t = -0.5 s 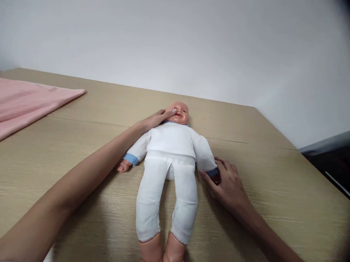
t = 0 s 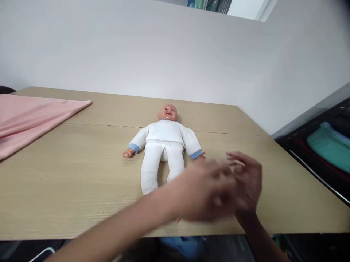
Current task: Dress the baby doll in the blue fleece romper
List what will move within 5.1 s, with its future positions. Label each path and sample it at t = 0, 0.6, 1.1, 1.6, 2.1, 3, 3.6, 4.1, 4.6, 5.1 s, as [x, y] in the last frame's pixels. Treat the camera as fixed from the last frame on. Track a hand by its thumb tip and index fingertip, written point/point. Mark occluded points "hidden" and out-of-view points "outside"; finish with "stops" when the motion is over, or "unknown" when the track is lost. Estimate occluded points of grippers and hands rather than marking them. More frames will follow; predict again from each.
blue fleece romper: [180, 245] [180, 245] outside outside outside outside outside outside outside [158, 251]
left hand: [233, 199]/[227, 201] [171, 260]/[175, 231] outside outside outside outside outside unknown
right hand: [227, 159]/[226, 148] [206, 239]/[200, 241] outside outside outside outside unknown

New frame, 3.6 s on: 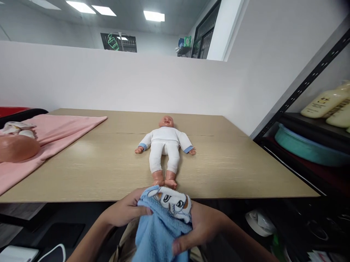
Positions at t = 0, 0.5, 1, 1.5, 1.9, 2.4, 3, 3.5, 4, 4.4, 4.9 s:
blue fleece romper: [161, 226] [160, 224] [165, 212] [164, 196] [162, 189] [165, 181] [165, 181] [166, 180] [164, 168] [169, 172] [175, 170]
left hand: [154, 213]/[166, 200] outside/[169, 223] [141, 225]/[157, 208] [152, 187]/[151, 180] [149, 183]/[152, 173] [152, 170]/[154, 165] [151, 172]/[154, 164] [150, 169]/[153, 168] [151, 169]/[149, 169] [153, 162]/[155, 156] [171, 163]/[172, 158]
right hand: outside/[152, 201] [167, 260]/[147, 210] [172, 236]/[155, 201] [166, 187]/[159, 177] [163, 184]/[157, 175] [165, 179]/[160, 163] [163, 175]/[160, 164] [162, 174]/[159, 169] [162, 173]/[160, 158] [178, 165]/[179, 164] [185, 157]/[186, 160]

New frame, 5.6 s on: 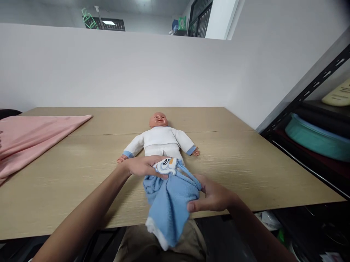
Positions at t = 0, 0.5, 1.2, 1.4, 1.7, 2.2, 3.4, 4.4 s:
blue fleece romper: [171, 195] [172, 187] [177, 180] [177, 183] [181, 192] [179, 196] [165, 180] [159, 157]
left hand: [169, 182]/[169, 175] [170, 180]/[173, 176] [179, 185]/[178, 175] [176, 187]/[176, 177] [173, 188]/[174, 184] [172, 192]/[168, 191] [149, 181]/[146, 169] [151, 141]/[148, 141]
right hand: [188, 209]/[180, 195] [182, 194]/[170, 183] [182, 177]/[180, 167] [188, 176]/[185, 172] [184, 188]/[180, 185] [185, 200]/[183, 187] [188, 161]/[181, 161] [169, 136]/[170, 137]

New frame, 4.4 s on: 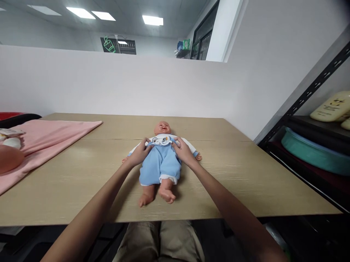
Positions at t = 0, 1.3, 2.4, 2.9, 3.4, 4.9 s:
right hand: [171, 143]/[172, 144] [179, 148]/[176, 149] [182, 151]/[180, 152] [173, 141]/[175, 140] [179, 147]/[178, 149] [182, 146]/[179, 145]

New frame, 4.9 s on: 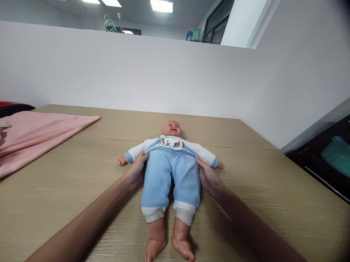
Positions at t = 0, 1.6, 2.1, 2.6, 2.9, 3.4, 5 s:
baby doll in white top: [172, 159] [175, 156] [178, 162] [175, 163] [175, 163] [175, 161] [170, 162]
blue fleece romper: [171, 171] [175, 173] [180, 179] [177, 180] [178, 178] [176, 174] [172, 176]
left hand: [154, 152]/[154, 151] [155, 152]/[160, 153] [156, 155]/[152, 163] [153, 148]/[153, 153] [154, 150]/[154, 153] [152, 159]/[156, 156] unknown
right hand: [194, 155]/[189, 153] [201, 154]/[192, 152] [202, 153]/[200, 155] [199, 147]/[204, 143] [146, 142]/[143, 143] [153, 141]/[141, 136] [158, 140]/[159, 139]

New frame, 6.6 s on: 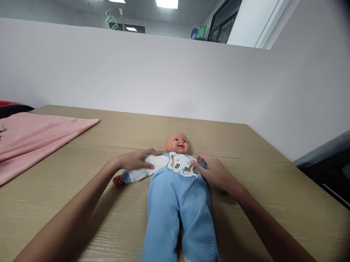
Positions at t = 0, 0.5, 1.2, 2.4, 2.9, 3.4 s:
blue fleece romper: [179, 198] [179, 201] [179, 206] stops
left hand: [154, 167]/[157, 157] [203, 172]/[200, 166] [206, 176]/[207, 171] [198, 158]/[195, 160] [194, 157]/[193, 156] [188, 157]/[193, 154]
right hand: [192, 160]/[194, 165] [228, 192]/[224, 178] [204, 175]/[210, 167] [207, 164]/[205, 168] unknown

